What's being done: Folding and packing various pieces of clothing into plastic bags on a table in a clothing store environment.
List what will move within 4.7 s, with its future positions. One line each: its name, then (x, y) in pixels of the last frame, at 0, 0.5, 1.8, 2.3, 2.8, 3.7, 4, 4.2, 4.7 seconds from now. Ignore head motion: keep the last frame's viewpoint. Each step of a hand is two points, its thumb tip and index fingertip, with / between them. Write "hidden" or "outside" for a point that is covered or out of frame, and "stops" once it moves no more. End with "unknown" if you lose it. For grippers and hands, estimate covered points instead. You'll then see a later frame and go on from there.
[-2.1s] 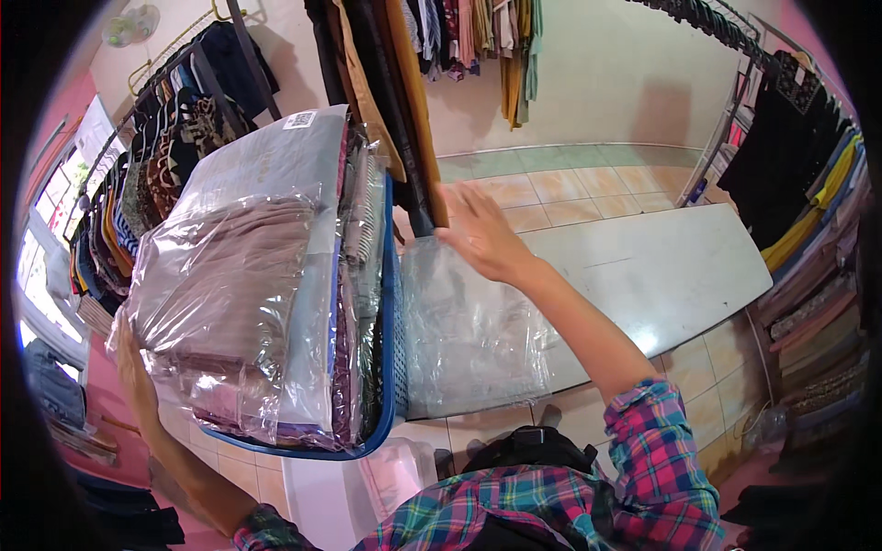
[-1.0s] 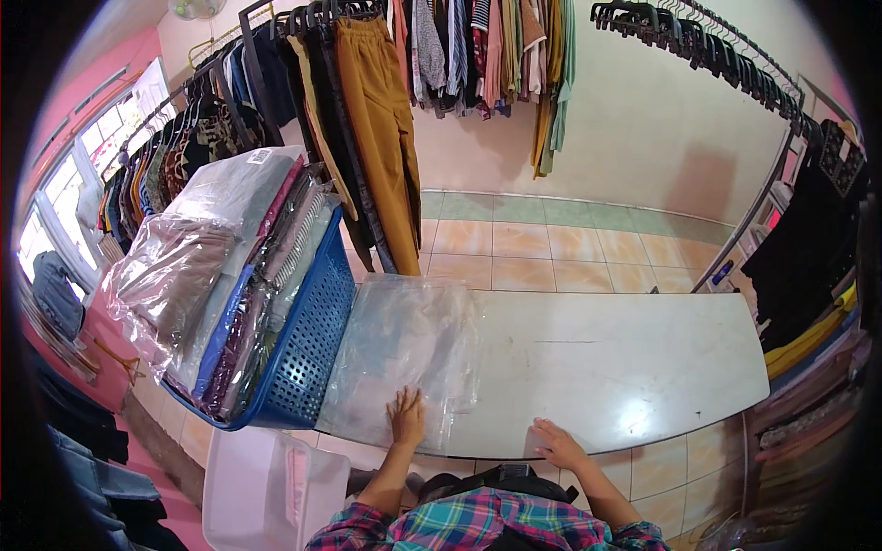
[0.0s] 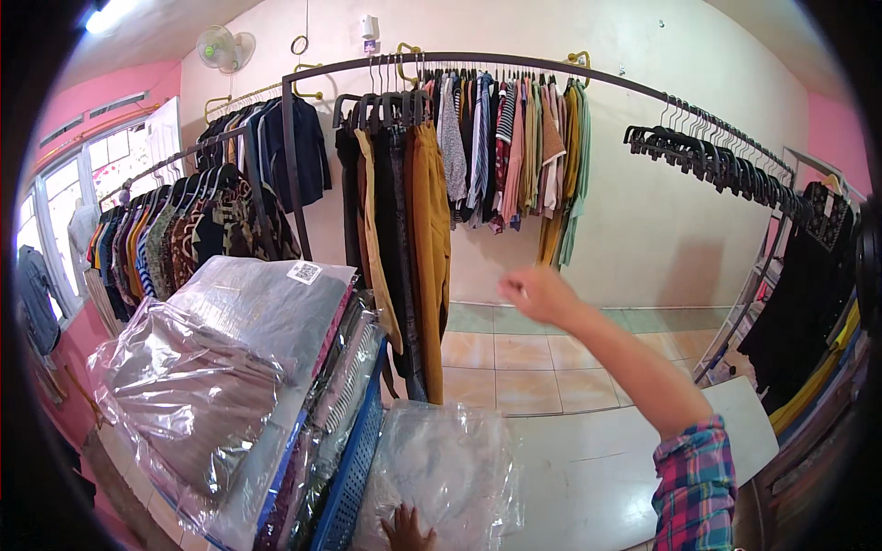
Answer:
mustard drawstring pants: (431, 241) (440, 244) (496, 205) (597, 280) (749, 361) hidden hidden (744, 530) (694, 498)
black clip hanger: (419, 107) (429, 103) (513, 69) (637, 142) (823, 268) hidden (806, 457) (787, 458) (732, 437)
left hand: (435, 532)/(413, 509) (440, 535)/(417, 515) (437, 534)/(417, 513) (430, 531)/(411, 509) (421, 526)/(398, 502) (665, 531)/(661, 511) (714, 545)/(720, 518) (705, 521)/(703, 504) (647, 516)/(636, 516)
right hand: (503, 291)/(508, 290) (424, 103)/(436, 96) (543, 72)/(555, 85) (710, 170)/(716, 181) unknown

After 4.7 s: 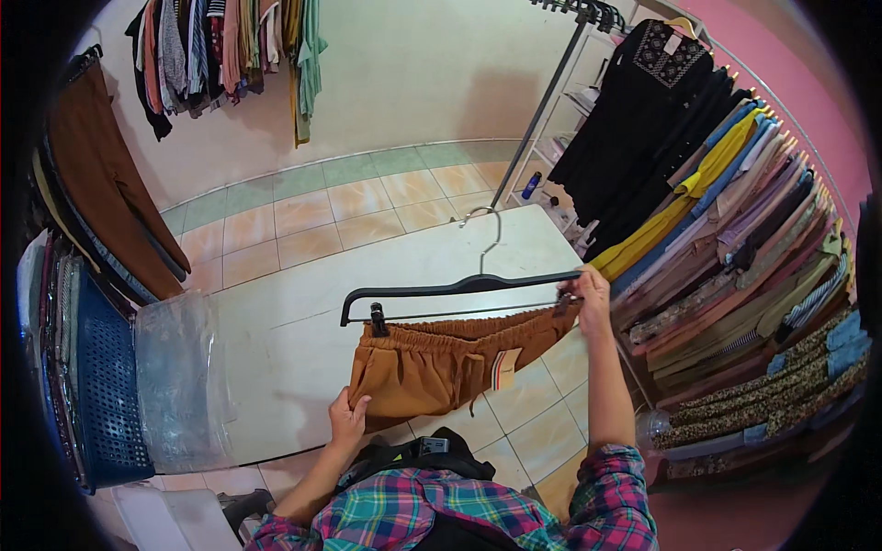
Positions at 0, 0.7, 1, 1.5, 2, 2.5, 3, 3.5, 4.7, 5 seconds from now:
mustard drawstring pants: (448, 369) (421, 356) (419, 359) (417, 359) (420, 358) (410, 360) (407, 363) (408, 360) (413, 345) (413, 345)
black clip hanger: (471, 289) (388, 277) (387, 283) (386, 283) (386, 279) (392, 277) (396, 279) (399, 270) (412, 207) (406, 180)
left hand: (367, 395)/(358, 393) (339, 368)/(329, 375) (336, 374)/(326, 379) (337, 374)/(327, 380) (337, 373)/(326, 380) (342, 372)/(331, 377) (345, 372)/(334, 378) (345, 371)/(335, 379) (340, 370)/(328, 374) (345, 367)/(327, 362)
right hand: (581, 272)/(570, 281) (443, 250)/(443, 262) (438, 269)/(441, 271) (436, 273)/(439, 272) (432, 266)/(437, 264) (358, 296)/(351, 274) (343, 309)/(347, 303) (347, 298)/(349, 291) (447, 200)/(442, 198) (444, 171)/(432, 171)

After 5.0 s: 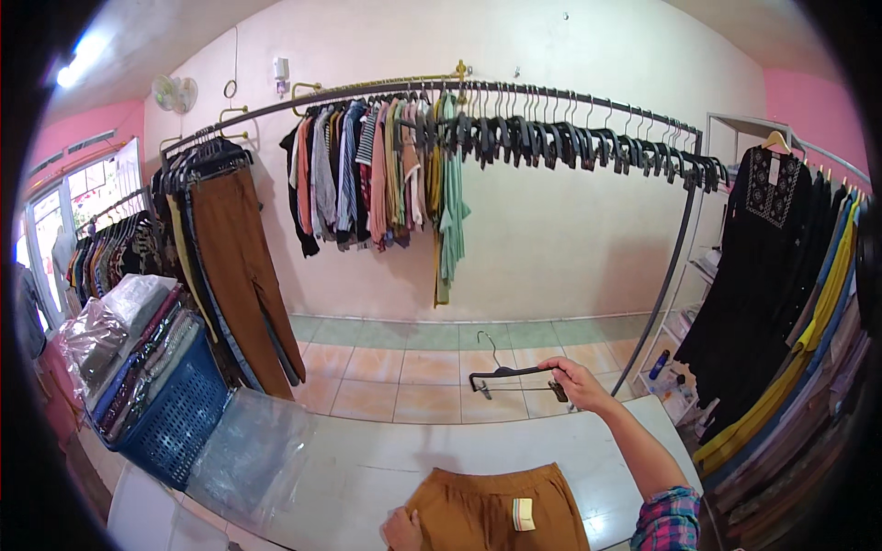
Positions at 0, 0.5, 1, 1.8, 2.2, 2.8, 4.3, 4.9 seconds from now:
mustard drawstring pants: (493, 514) (493, 514) (493, 514) (493, 514) (493, 514) (480, 529) (537, 477) (487, 502)
black clip hanger: (513, 376) (339, 234) (378, 121) (381, 130) (349, 147) hidden hidden hidden
left hand: (415, 517)/(400, 507) (424, 529)/(429, 509) (429, 535)/(435, 514) (426, 542)/(430, 519) (422, 534)/(430, 514) (408, 521)/(405, 503) (434, 425)/(453, 447) (400, 487)/(383, 468)
right hand: (551, 371)/(540, 369) (407, 222)/(401, 214) (401, 118)/(402, 103) (398, 128)/(407, 120) (368, 213)/(366, 204) (557, 509)/(572, 504) outside/(505, 536) outside/(422, 544)

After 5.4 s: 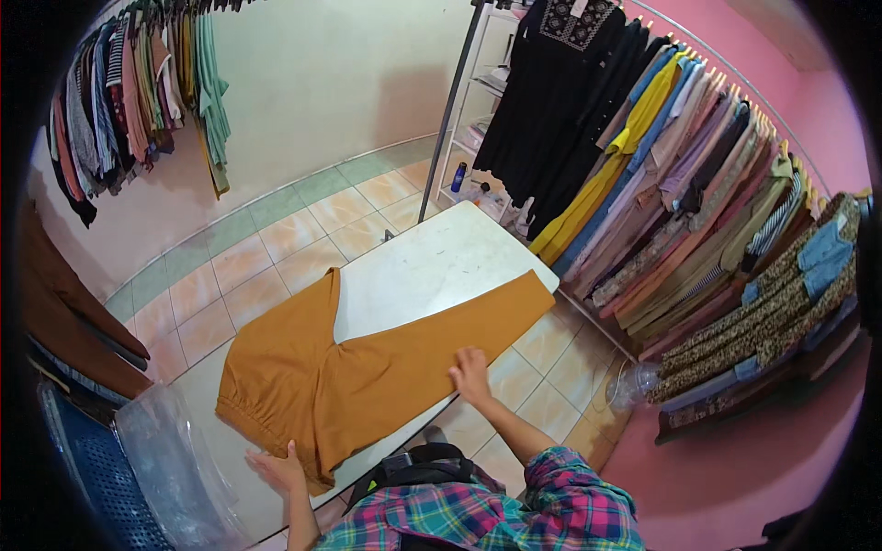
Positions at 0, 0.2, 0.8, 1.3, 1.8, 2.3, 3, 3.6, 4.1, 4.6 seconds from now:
mustard drawstring pants: (338, 379) (348, 378) (335, 402) (334, 408) (322, 415) (323, 403) (319, 364) (338, 374) (359, 394) (350, 395)
left hand: (289, 446)/(245, 448) (318, 462)/(280, 471) (280, 509)/(242, 500) (275, 509)/(265, 534) (273, 494)/(245, 505) (344, 406)/(309, 396) (347, 423)/(310, 408) (279, 399)/(251, 383) unknown
right hand: (450, 370)/(460, 348) (518, 341)/(532, 345) (504, 283)/(495, 281) (507, 274)/(505, 273) (465, 276)/(472, 256) (318, 320)/(309, 318) (433, 187)/(423, 176) (458, 313)/(451, 288) (440, 342)/(449, 334) (399, 253)/(384, 241)

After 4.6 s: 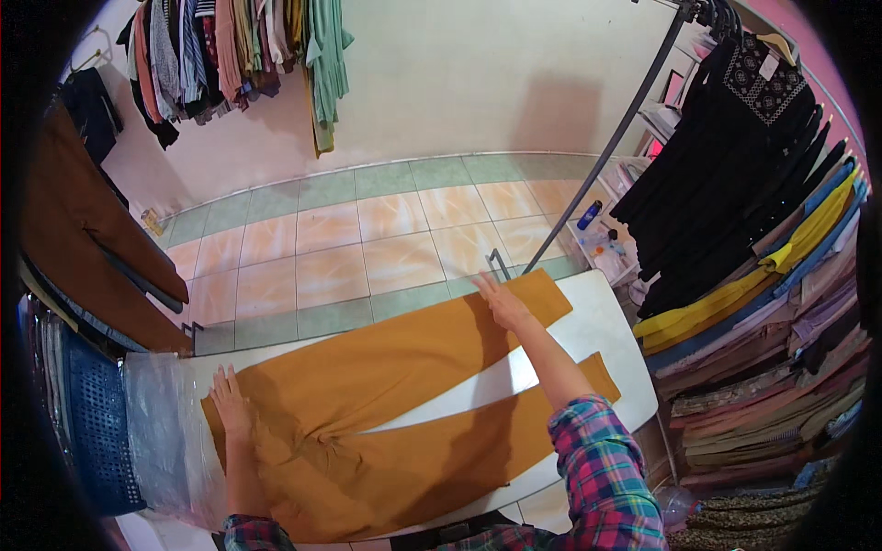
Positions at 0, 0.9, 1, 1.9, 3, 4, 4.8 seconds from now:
mustard drawstring pants: (372, 438) (424, 443) (420, 455) (417, 443) (418, 431) stops
left hand: (242, 395)/(227, 369) (206, 474)/(202, 463) (227, 505)/(224, 495) (259, 521)/(257, 516) (368, 467)/(346, 441) (258, 451)/(236, 440) (307, 473)/(293, 443)
right hand: (486, 304)/(473, 285) (598, 347)/(594, 339) (607, 381)/(604, 373) (608, 393)/(605, 389) (470, 448)/(473, 417) unknown

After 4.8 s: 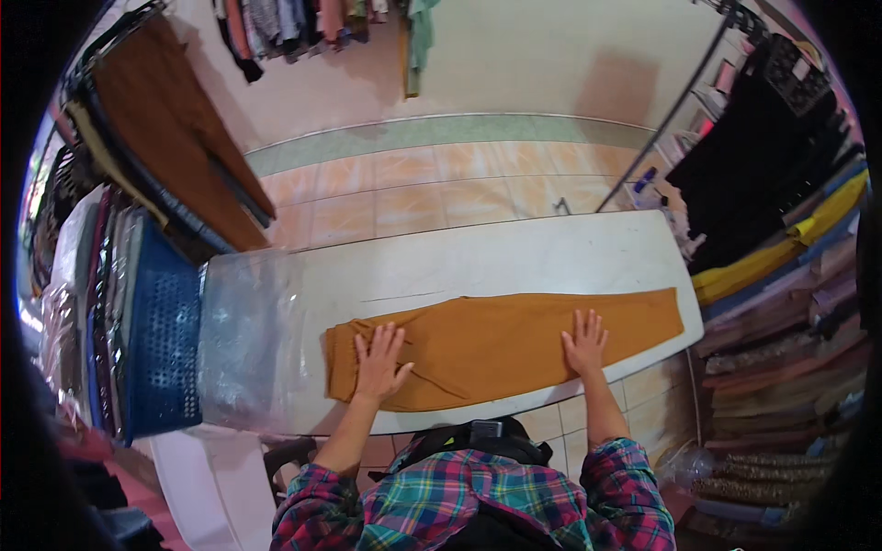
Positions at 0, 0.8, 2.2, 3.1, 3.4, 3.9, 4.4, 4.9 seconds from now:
mustard drawstring pants: (496, 347) (496, 347) (460, 348) (473, 345) (454, 347) (455, 351) (517, 337) (533, 342)
left hand: (405, 365)/(397, 333) (427, 359)/(404, 337) (486, 333)/(486, 332) (471, 359)/(451, 340) (343, 385)/(327, 404) (361, 382)/(340, 377) (538, 382)/(528, 352) (508, 358)/(494, 328)
right hand: (559, 334)/(575, 311) (643, 322)/(660, 310) (562, 365)/(567, 322) (550, 344)/(560, 310) (497, 352)/(503, 315) (474, 349)/(484, 311) (584, 296)/(540, 289) (572, 333)/(571, 320)

